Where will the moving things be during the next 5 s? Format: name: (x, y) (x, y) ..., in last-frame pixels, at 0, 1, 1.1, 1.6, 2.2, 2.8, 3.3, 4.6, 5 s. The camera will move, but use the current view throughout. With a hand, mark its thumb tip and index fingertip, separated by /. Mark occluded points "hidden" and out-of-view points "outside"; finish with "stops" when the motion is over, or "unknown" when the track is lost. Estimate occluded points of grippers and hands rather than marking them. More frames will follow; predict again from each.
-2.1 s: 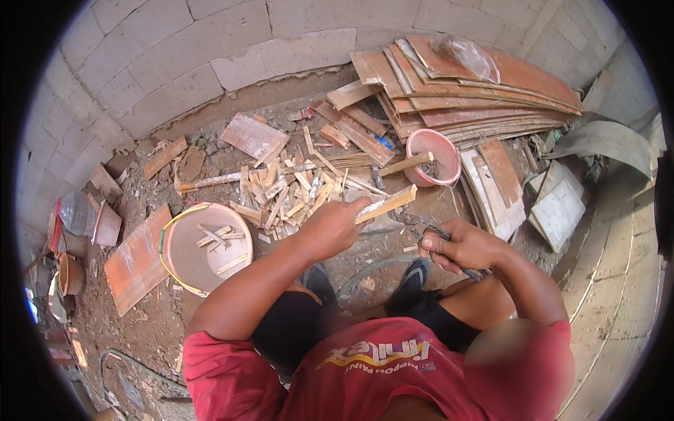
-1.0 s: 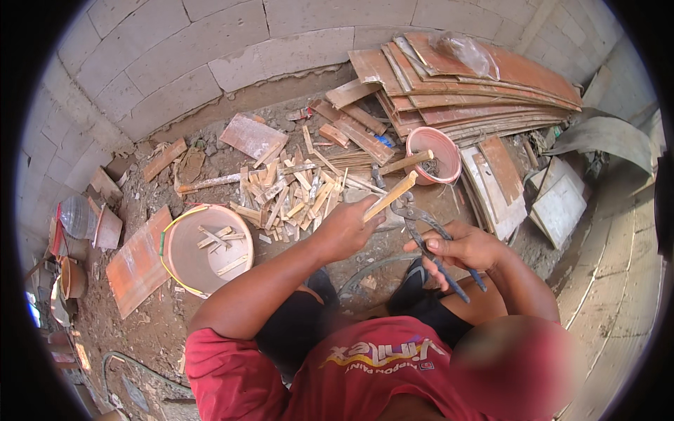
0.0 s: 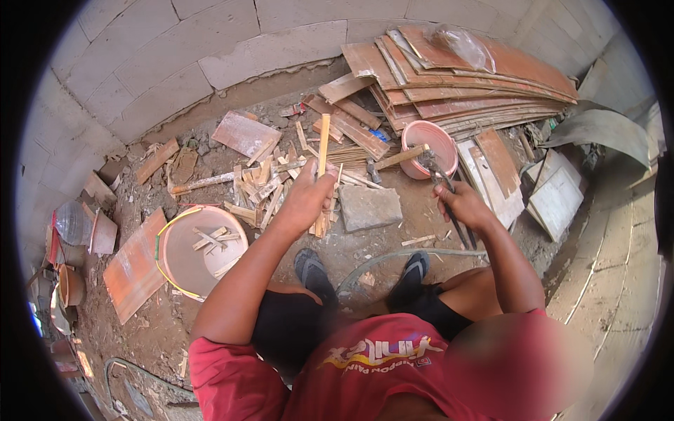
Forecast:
metal pincers with dark blue handles: (447, 194) (452, 164) (400, 198) (370, 234) (376, 235) (372, 222) (375, 212) (368, 206) (404, 201)
yellowish wooden strip: (322, 163) (305, 164) (298, 167) (317, 161) (322, 164) (329, 182) (312, 178) (320, 186) (284, 200)
left hand: (332, 178)/(329, 176) (312, 151)/(313, 143) (303, 147)/(304, 142) (323, 153)/(328, 157) (328, 156)/(332, 162) (338, 156)/(337, 165) (308, 139)/(315, 155) (334, 148)/(324, 139) (293, 120)/(295, 129)
right hand: (437, 189)/(435, 198) (450, 162)/(448, 146) (411, 210)/(403, 197) (367, 246)/(363, 242) (373, 242)/(376, 253) (388, 221)/(374, 201) (393, 212)/(368, 188) (370, 206)/(371, 198) (407, 203)/(411, 198)

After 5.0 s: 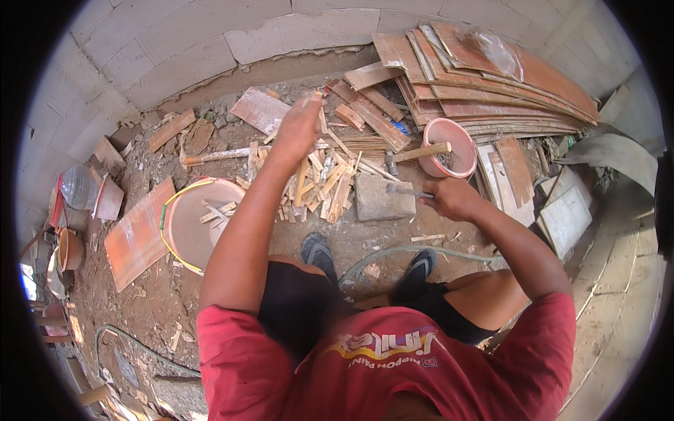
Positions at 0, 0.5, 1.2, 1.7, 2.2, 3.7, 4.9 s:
metal pincers with dark blue handles: (423, 196) (474, 156) (418, 218) (379, 256) (387, 261) (385, 225) (378, 191)
yellowish wooden strip: (301, 181) (312, 170) stops
gray cement-stained wooden strip: (216, 210) (216, 210) (216, 210) (216, 210) (209, 211) (324, 191) (319, 197)
left hand: (322, 99)/(322, 109) (304, 139)/(291, 136) (389, 65)/(383, 61) (209, 217)/(208, 221) (215, 212)/(210, 215) (324, 186)/(329, 210) (325, 175)/(332, 199)
right hand: (426, 199)/(431, 193) (483, 162)/(483, 165) (451, 180)/(455, 166) (376, 263)/(382, 253) (381, 264)/(384, 258) (400, 241)/(370, 218) (395, 210)/(373, 182)

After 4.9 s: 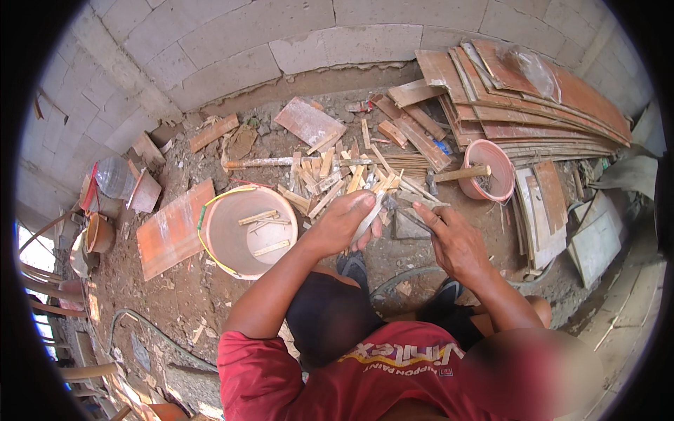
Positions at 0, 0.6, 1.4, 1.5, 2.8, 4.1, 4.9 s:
metal pincers with dark blue handles: (421, 214) (420, 212) (421, 199) (419, 194) (415, 196) (416, 244) (399, 233)
gray cement-stained wooden strip: (368, 218) (369, 215) (385, 196) (386, 187) (381, 197) (362, 180) (360, 180)
left hand: (373, 195)/(377, 218) (373, 193)/(380, 215) (390, 184)/(391, 201) (390, 179)/(391, 196) (385, 182)/(390, 201) (362, 162)/(370, 161) (355, 158)/(366, 164)
right hand: (436, 233)/(418, 205) (436, 232)/(418, 203) (413, 210)/(429, 207) (410, 205)/(428, 205) (415, 200)/(414, 189) (419, 254)/(409, 236) (417, 244)/(411, 229)

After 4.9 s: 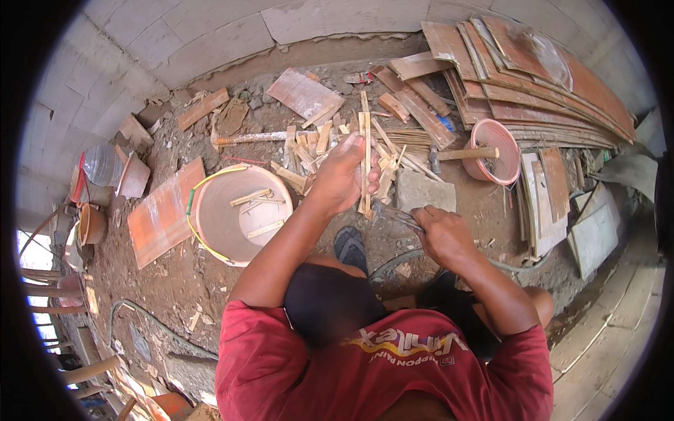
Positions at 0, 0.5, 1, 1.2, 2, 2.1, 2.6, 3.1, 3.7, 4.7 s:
metal pincers with dark blue handles: (404, 219) (395, 215) (508, 192) (525, 179) (376, 251) (361, 255) (346, 246) (364, 234) (526, 190) (418, 229)
gray cement-stained wooden strip: (365, 163) (328, 139) (318, 154) (321, 156) (341, 161) (340, 162) (358, 169) (296, 150) (348, 179) (355, 169)
left hand: (359, 136)/(370, 143) (310, 121)/(323, 126) (298, 122)/(320, 123) (301, 123)/(326, 122) (322, 127)/(362, 130) (323, 128)/(363, 131) (355, 138)/(380, 149) (276, 127)/(291, 135) (355, 155)/(357, 157) (366, 161)/(363, 172)
right hand: (424, 232)/(418, 215) (401, 223)/(405, 230) (495, 184)/(492, 194) (514, 176)/(513, 183) (403, 248)/(395, 239) (401, 246)/(393, 238) (397, 238)/(404, 245) (383, 224)/(386, 231) (511, 185)/(514, 190) (411, 223)/(395, 218)

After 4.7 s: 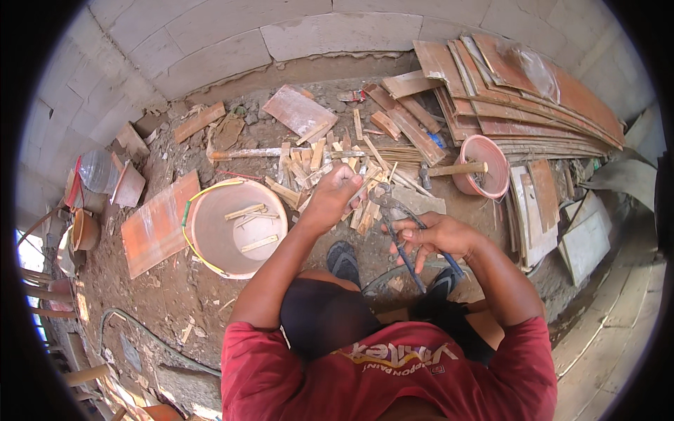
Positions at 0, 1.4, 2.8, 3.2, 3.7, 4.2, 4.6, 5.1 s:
metal pincers with dark blue handles: (409, 232) (419, 181) (426, 268) (397, 260) (412, 267) stops
gray cement-stained wooden strip: (349, 184) (391, 173) hidden hidden hidden hidden hidden hidden
short pale wooden strip: (244, 212) (244, 212) (248, 212) (229, 210) (355, 90) (398, 236) (403, 243) (402, 242)
hammer with wooden handle: (455, 169) (455, 169) (455, 169) (455, 169) (453, 173) (455, 174) (446, 250) (432, 246)
left hand: (359, 177)/(357, 187) (391, 193)/(391, 194) (239, 220)/(238, 219) (231, 226)/(234, 225) (354, 105)/(347, 108) (399, 237)/(403, 243) (404, 241)/(408, 248) (403, 240)/(406, 250)
right hand: (403, 236)/(387, 231) (410, 182)/(407, 193) (428, 270)/(432, 266) (398, 261)/(404, 245) (453, 168)/(458, 165) (464, 192)/(471, 188) (440, 255)/(444, 255) (427, 253)/(435, 250)

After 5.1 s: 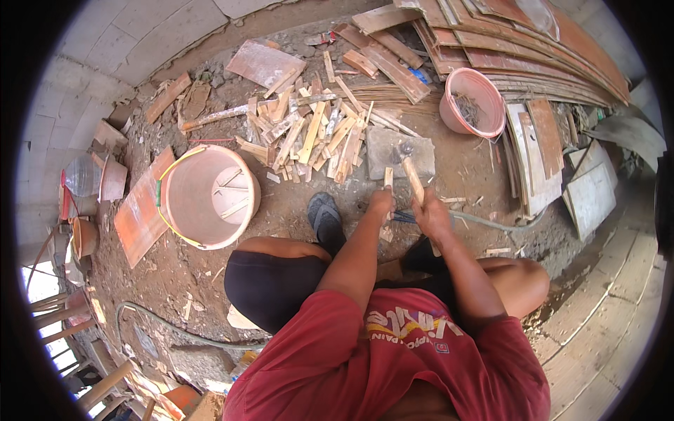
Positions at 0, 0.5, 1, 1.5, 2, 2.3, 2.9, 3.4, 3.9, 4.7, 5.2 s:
metal pincers with dark blue handles: (401, 217) (401, 217) (401, 217) (401, 217) (401, 217) (401, 217) (401, 217) (401, 217) (401, 217) (385, 210) (471, 186)
short pale wooden strip: (388, 188) (388, 191) (392, 191) (405, 193) (398, 191) (394, 188) (394, 186) (394, 185) (362, 177) (364, 134) (420, 138)
hammer with wooden handle: (419, 193) (413, 199) (424, 199) (433, 190) (442, 186) (442, 195) (444, 167) (421, 194) (422, 162) (425, 168) (425, 168)
left hand: (388, 186)/(393, 197) (390, 186)/(393, 198) (390, 180)/(404, 180) (393, 177)/(377, 173) (398, 191)/(396, 194) (396, 190)/(395, 195) (397, 186)/(399, 193) (399, 186)/(398, 192) (363, 171)/(367, 174) (366, 139)/(368, 142) (427, 137)/(423, 141)
right hand: (413, 201)/(423, 197) (409, 206)/(419, 202) (406, 202)/(410, 199) (424, 198)/(426, 190) (432, 191)/(439, 188) (436, 196)/(441, 191) (436, 167)/(441, 153) (419, 198)/(424, 177) (416, 166)/(415, 148) (385, 217)/(388, 213) (476, 218)/(471, 182)

